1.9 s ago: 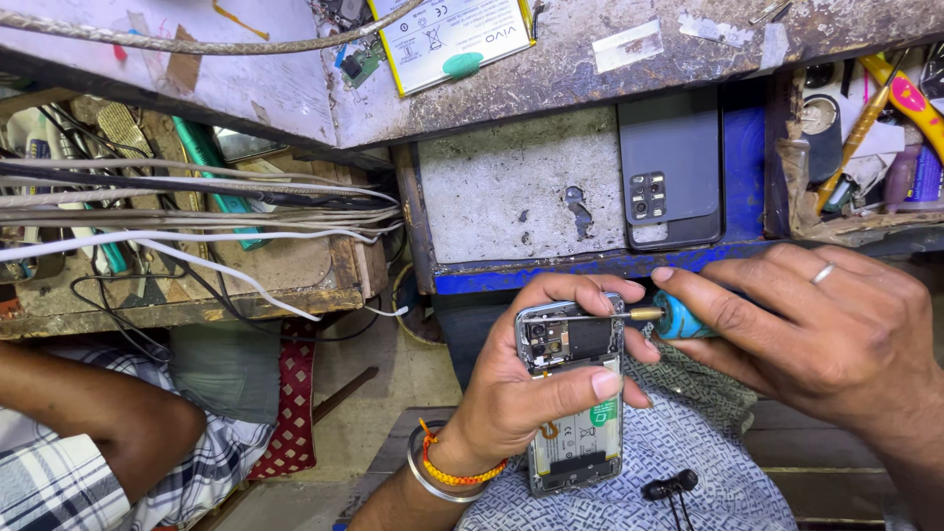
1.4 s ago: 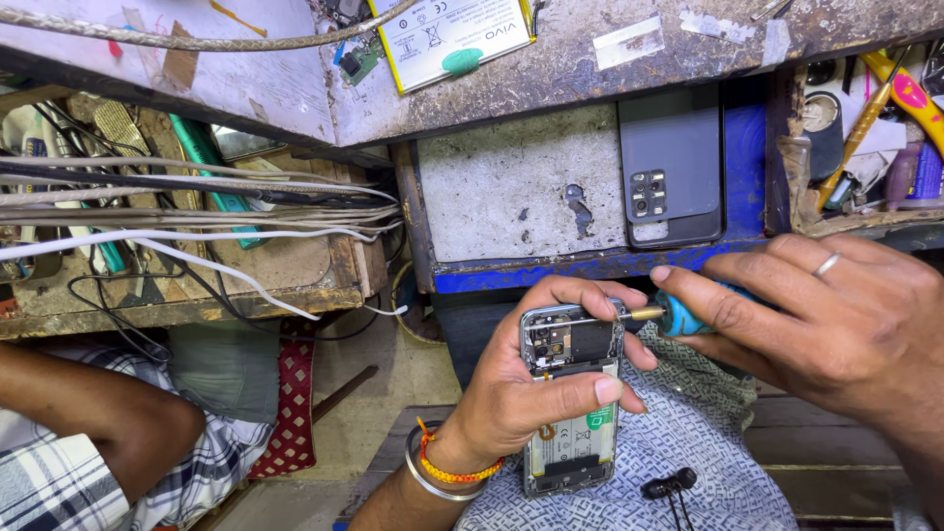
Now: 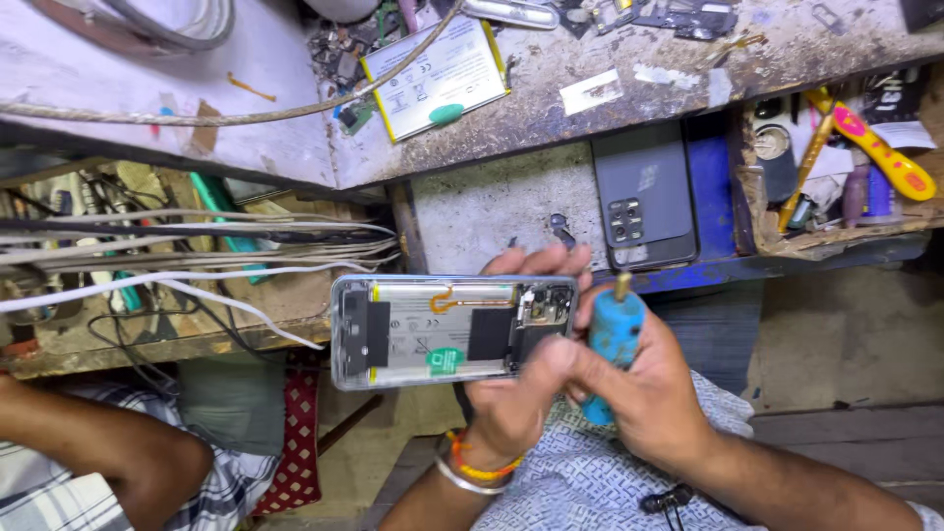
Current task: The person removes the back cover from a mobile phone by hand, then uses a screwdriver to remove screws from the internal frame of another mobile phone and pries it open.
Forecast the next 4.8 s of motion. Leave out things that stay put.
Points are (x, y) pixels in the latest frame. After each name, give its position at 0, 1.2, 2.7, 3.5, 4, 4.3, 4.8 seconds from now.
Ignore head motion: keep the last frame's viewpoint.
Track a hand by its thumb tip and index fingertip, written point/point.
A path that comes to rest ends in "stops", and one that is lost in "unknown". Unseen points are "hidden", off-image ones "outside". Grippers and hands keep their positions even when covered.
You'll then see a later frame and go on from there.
opened phone with exposed battery: (451, 330) (439, 341) (437, 328) (467, 372) (491, 401) (475, 336) (488, 338)
blue-handled electric screwdriver tool: (615, 332) (638, 332) (648, 337) (738, 293) (721, 314) (674, 332) (630, 328)
left hand: (562, 339)/(517, 245) (543, 344)/(525, 292) (541, 339)/(519, 282) (581, 408)/(512, 279) (611, 441)/(517, 317) (528, 379)/(498, 273) (514, 344)/(503, 283)
right hand: (576, 341)/(594, 314) (625, 355)/(637, 294) (633, 362)/(648, 303) (701, 304)/(736, 244) (683, 335)/(715, 262) (646, 350)/(669, 285) (616, 355)/(624, 288)

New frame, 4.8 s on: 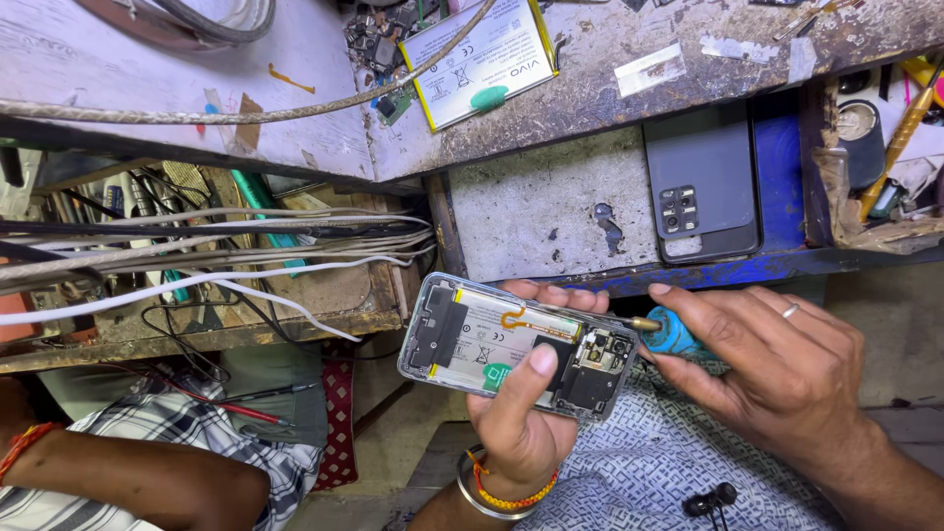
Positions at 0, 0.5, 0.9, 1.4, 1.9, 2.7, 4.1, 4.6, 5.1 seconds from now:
opened phone with exposed battery: (516, 345) (514, 338) (515, 339) (508, 337) (508, 335) (563, 380) (568, 383) (565, 376) (564, 375)
blue-handled electric screwdriver tool: (668, 330) (668, 333) (671, 335) (674, 338) (681, 341) (753, 311) (756, 332) stops
left hand: (544, 352)/(530, 285) (541, 323)/(530, 283) (541, 323)/(530, 280) (534, 320)/(521, 278) (532, 319)/(519, 276) (582, 371)/(591, 301) (600, 363)/(610, 317) (596, 357)/(606, 310) (595, 356)/(606, 312)
right hand: (653, 358)/(663, 288) (654, 362)/(664, 294) (661, 363)/(667, 293) (664, 367)/(671, 297) (669, 371)/(680, 301) (739, 330)/(745, 265) (753, 348)/(741, 291) (757, 355)/(737, 299) (757, 356)/(739, 301)

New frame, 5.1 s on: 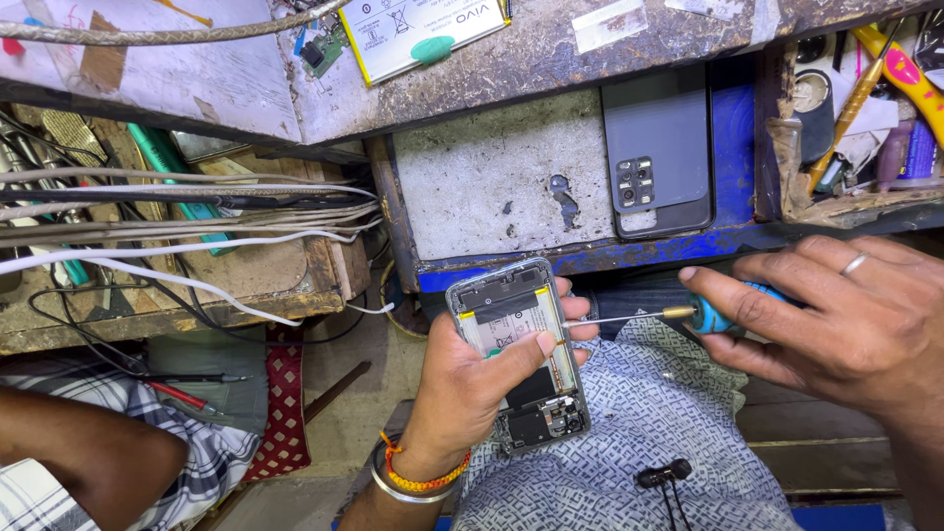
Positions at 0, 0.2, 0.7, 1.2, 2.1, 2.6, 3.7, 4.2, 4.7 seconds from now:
opened phone with exposed battery: (518, 354) (516, 351) (536, 370) (551, 372) (555, 373) (568, 375) (578, 384) stops
blue-handled electric screwdriver tool: (708, 311) (708, 314) (711, 287) (689, 294) (703, 295) (677, 306) (669, 308) (676, 307) (672, 317)
left hand: (550, 333)/(561, 287) (547, 332)/(558, 284) (569, 350)/(584, 302) (583, 352)/(592, 293) (591, 354)/(604, 300) (599, 354)/(598, 265) (590, 338)/(594, 278) (585, 329)/(600, 280) (591, 328)/(609, 282)
right hand: (709, 328)/(693, 273) (709, 334)/(691, 276) (707, 299)/(702, 244) (687, 306)/(684, 252) (695, 311)/(690, 253) (670, 323)/(667, 261) (662, 319)/(657, 265) (673, 322)/(670, 268) (661, 331)/(662, 272)

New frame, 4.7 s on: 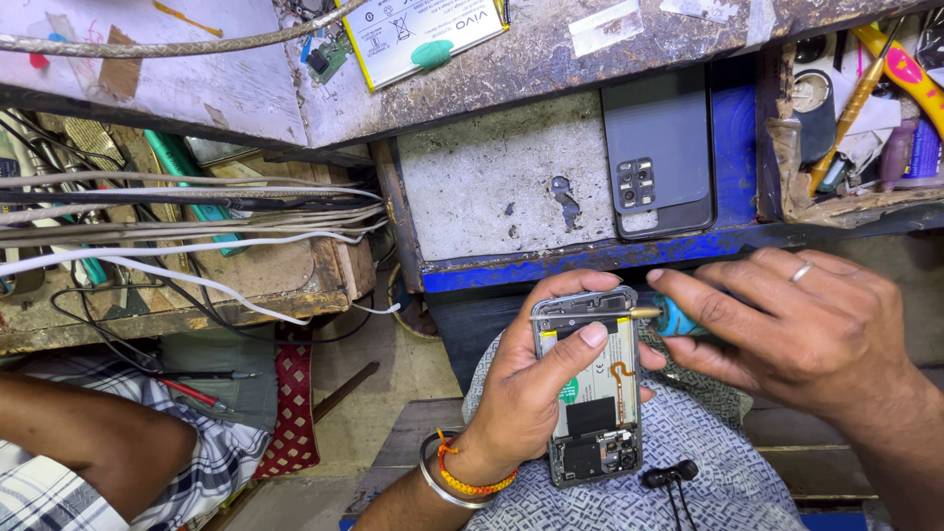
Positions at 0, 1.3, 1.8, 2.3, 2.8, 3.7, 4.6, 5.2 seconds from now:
left hand: (594, 326)/(612, 280) (587, 322)/(605, 273) (590, 321)/(608, 272) (590, 322)/(611, 273) (599, 334)/(608, 277) (593, 335)/(600, 279) (607, 343)/(616, 283) (613, 345)/(611, 274)
right hand: (664, 330)/(665, 270) (668, 326)/(667, 271) (665, 331)/(666, 275) (664, 336)/(668, 279) (677, 323)/(677, 270) (682, 325)/(679, 268) (673, 341)/(675, 282) (678, 349)/(671, 290)

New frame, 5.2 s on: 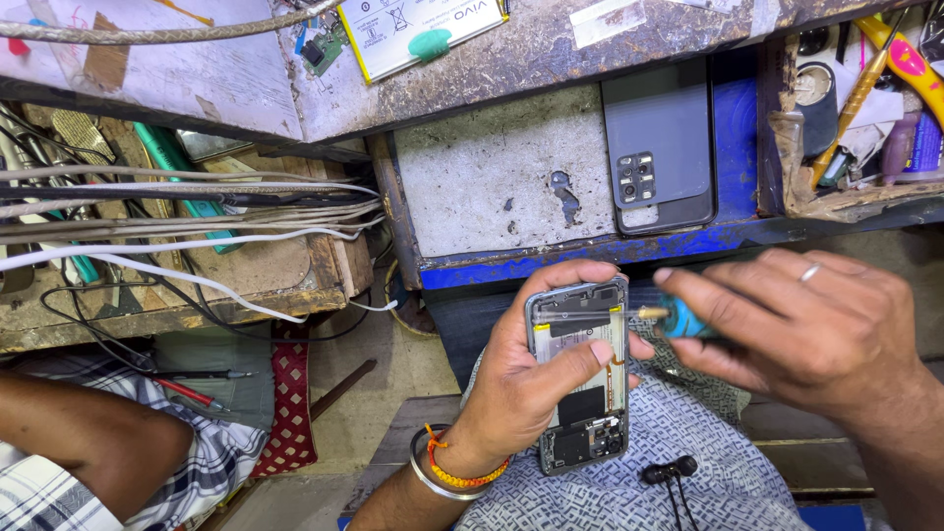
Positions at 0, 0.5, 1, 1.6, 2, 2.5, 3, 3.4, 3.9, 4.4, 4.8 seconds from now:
opened phone with exposed battery: (578, 373) (574, 375) (464, 302) (511, 372) (517, 371) (489, 361) (512, 371) stops
blue-handled electric screwdriver tool: (680, 317) (707, 280) (628, 319) (763, 252) (745, 253) (716, 276) (746, 269) (734, 270) (726, 280) (736, 268) (734, 279)
left hand: (612, 341)/(610, 268) (533, 304)/(623, 255) (509, 328)/(481, 200) (434, 296)/(584, 272) (444, 299)/(582, 280) (410, 293)/(555, 272) (434, 300)/(597, 338) (427, 302)/(582, 326) (426, 296)/(581, 320) (433, 297)/(583, 298) (438, 297)/(589, 300)
right hand: (677, 344)/(671, 284) (651, 343)/(656, 293) (589, 332)/(599, 304) (715, 261)/(769, 208) (706, 270)/(752, 215) (692, 290)/(726, 238) (701, 275)/(748, 226) (693, 278)/(739, 231) (694, 287)/(728, 238) (701, 280)/(739, 232) (701, 279)/(740, 241)

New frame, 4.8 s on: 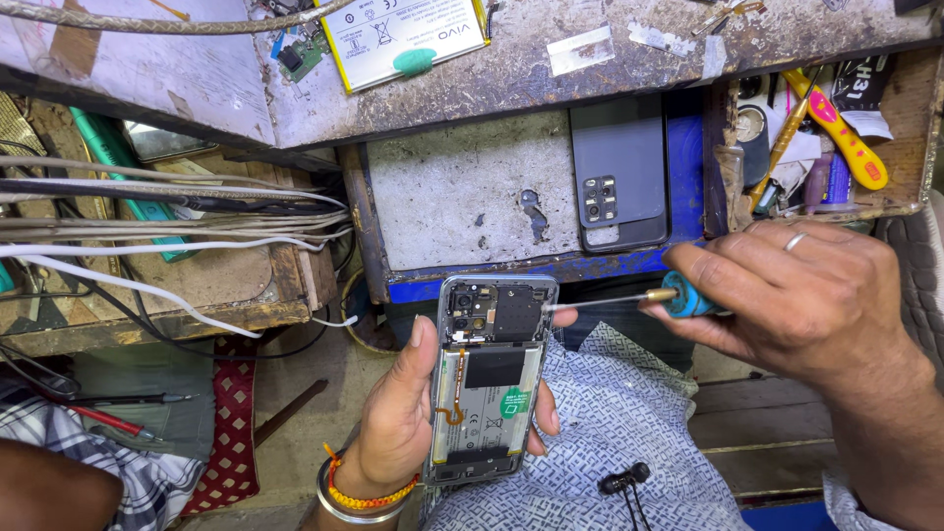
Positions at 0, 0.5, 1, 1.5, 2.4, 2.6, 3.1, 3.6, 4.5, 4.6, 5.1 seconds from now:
opened phone with exposed battery: (491, 378) (490, 371) (468, 364) (468, 364) (458, 329) (443, 262) (463, 179) stops
blue-handled electric screwdriver tool: (683, 295) (673, 310) (659, 323) (656, 303) (677, 305) (726, 296) (647, 351) (690, 400) (730, 202) (721, 203) (715, 250)
left hand: (411, 312)/(555, 315) (409, 301)/(557, 306) (374, 298)/(539, 299) (356, 311)/(521, 290) (374, 284)/(495, 253) (362, 244)/(431, 196) (474, 355)/(459, 300) (524, 440)/(524, 424) (329, 361)/(329, 364) (320, 363)/(331, 345) (435, 376)/(437, 363)
right hand: (654, 295)/(688, 261) (644, 323)/(665, 267) (639, 334)/(655, 285) (626, 309)/(656, 264) (639, 321)/(666, 271) (662, 307)/(702, 256) (623, 394)/(615, 318) (695, 457)/(685, 376) (687, 262)/(703, 182) (683, 265)/(689, 184) (675, 294)/(686, 221)

